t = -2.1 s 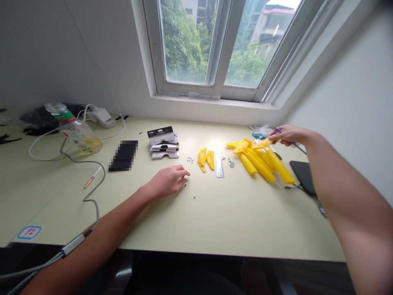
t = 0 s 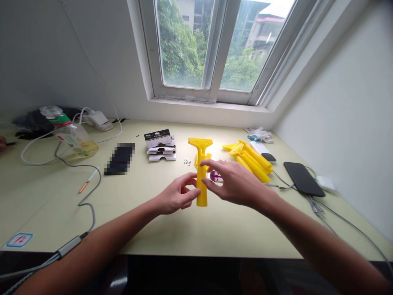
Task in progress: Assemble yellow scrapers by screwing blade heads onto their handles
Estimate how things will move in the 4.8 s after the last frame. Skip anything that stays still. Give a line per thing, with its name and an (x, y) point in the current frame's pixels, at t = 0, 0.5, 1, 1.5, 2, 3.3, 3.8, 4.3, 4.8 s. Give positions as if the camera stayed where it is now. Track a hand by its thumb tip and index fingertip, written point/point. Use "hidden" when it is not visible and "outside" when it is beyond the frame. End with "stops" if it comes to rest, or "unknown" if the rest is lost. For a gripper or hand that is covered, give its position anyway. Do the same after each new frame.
purple-handled screwdriver: (219, 177) (258, 149) (269, 150) (254, 161) (233, 181) (213, 187) (218, 180) (228, 177) (276, 154)
yellow scraper handle: (201, 170) (249, 147) (267, 160) (270, 160) (273, 160) (273, 160) (273, 160) (273, 160) hidden
yellow scraper handle: (244, 165) (244, 165) (244, 165) (244, 163) (220, 181) (206, 188) (210, 183) (221, 181) (269, 154)
left hand: (202, 192)/(206, 182) (198, 189)/(203, 179) (197, 188)/(203, 184) (196, 189)/(202, 187) (189, 170)/(193, 166) (191, 174)/(190, 174) (174, 177)/(175, 177) (168, 202)/(164, 207) (184, 187)/(181, 191)
right hand: (205, 181)/(200, 170) (249, 152)/(252, 143) (259, 153)/(264, 156) (251, 165)/(256, 168) (230, 184)/(233, 185) (215, 192)/(217, 192) (219, 187)/(222, 187) (231, 184)/(234, 184) (270, 154)/(273, 157)

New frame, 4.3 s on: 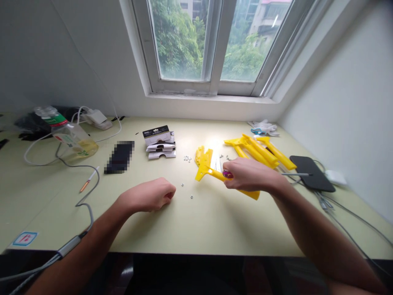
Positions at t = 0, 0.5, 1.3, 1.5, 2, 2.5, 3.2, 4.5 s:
purple-handled screwdriver: (230, 174) (283, 147) (258, 154) (246, 158) (247, 159) (237, 163) (229, 165) (240, 196)
yellow scraper handle: (222, 178) (274, 148) (278, 157) stops
left hand: (168, 200)/(164, 205) (184, 184)/(181, 188) (216, 156)/(220, 157) (188, 177)/(197, 171) (187, 215)/(195, 187) (195, 176)/(196, 159) (193, 173)/(196, 158) (161, 148)/(165, 145)
right hand: (233, 181)/(237, 181) (276, 148)/(279, 151) (253, 151)/(253, 149) (241, 156)/(242, 154) (241, 155)/(242, 154) (236, 163)/(236, 164) (229, 165)/(229, 169) (199, 187)/(203, 187)

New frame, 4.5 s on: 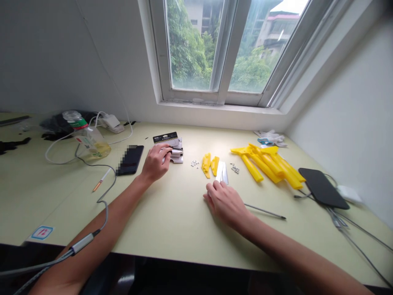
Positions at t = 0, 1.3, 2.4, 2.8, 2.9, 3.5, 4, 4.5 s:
purple-handled screwdriver: (247, 206) (225, 197) stops
yellow scraper handle: hidden hidden hidden hidden hidden hidden (273, 167) (256, 154)
left hand: (170, 154)/(174, 151) (202, 216)/(224, 212) (200, 184)/(206, 182) (200, 184)/(205, 182) (200, 184)/(205, 183) (200, 184)/(205, 184) (200, 184)/(205, 184) (200, 184)/(206, 181)
right hand: (206, 195)/(210, 195) (217, 180)/(211, 179) (252, 163)/(251, 160) (271, 164)/(277, 158) (270, 164)/(275, 159) (268, 160)/(268, 158) (262, 165)/(263, 164) (253, 158)/(254, 154)

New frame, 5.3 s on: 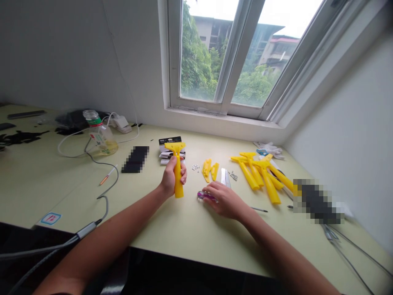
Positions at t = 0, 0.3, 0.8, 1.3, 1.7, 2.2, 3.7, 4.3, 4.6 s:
purple-handled screwdriver: (215, 199) (211, 194) (239, 199) stops
yellow scraper handle: (178, 169) (186, 180) (186, 181) (187, 182) (187, 182) (187, 182) (192, 189) (192, 194) (193, 196)
steel scraper blade: hidden hidden (225, 176) (225, 176) (225, 176) (227, 171) (211, 158) (210, 166) (207, 165)
left hand: (177, 155)/(182, 161) (188, 164)/(193, 172) (191, 166)/(194, 170) (192, 167)/(195, 171) (192, 167)/(195, 171) (193, 168)/(196, 171) (205, 178)/(203, 175) (205, 180)/(203, 179) (206, 182)/(205, 179)
right hand: (205, 198)/(203, 193) (207, 194)/(205, 191) (230, 180)/(227, 181) (225, 185)/(221, 184) (223, 184)/(219, 169) (226, 176)/(222, 165) (202, 156)/(202, 153) (202, 161)/(203, 163) (204, 161)/(202, 158)

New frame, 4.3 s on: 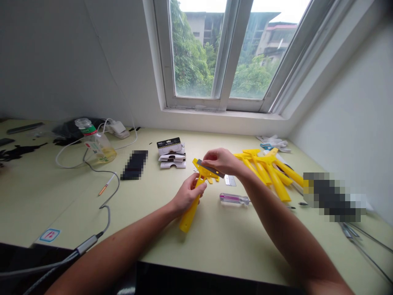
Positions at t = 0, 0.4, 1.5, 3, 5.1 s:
yellow scraper handle: (195, 199) (196, 201) (190, 204) (185, 208) (187, 189)
steel scraper blade: (211, 169) (208, 168) (207, 173) (202, 177) (198, 168)
left hand: (208, 183)/(206, 182) (208, 185)/(207, 182) (203, 181)/(205, 179) (202, 176)/(199, 185) (200, 165)/(195, 173)
right hand: (203, 163)/(204, 164) (205, 162)/(202, 159) (202, 167)/(198, 161) (200, 169)/(196, 171) (243, 156)/(232, 148)

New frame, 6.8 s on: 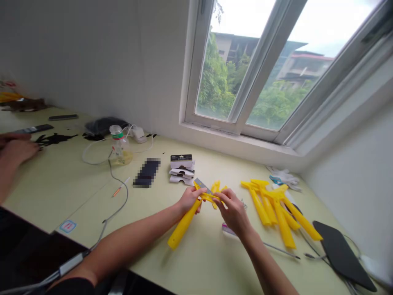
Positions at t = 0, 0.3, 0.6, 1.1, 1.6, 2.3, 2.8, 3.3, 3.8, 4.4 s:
yellow scraper handle: (189, 216) (192, 207) (193, 211) (193, 212) stops
yellow blade clamp plate: (212, 197) (220, 175) (213, 184) (214, 186) (210, 188) (206, 192) (204, 190) stops
right hand: (216, 199)/(212, 195) (222, 176)/(216, 179) (216, 185)/(213, 187) (217, 187)/(214, 186) (214, 189)/(212, 188) (213, 188)/(215, 189) (210, 186)/(210, 188) (209, 187)/(210, 191) (207, 188)/(208, 191) (208, 184)/(206, 187)

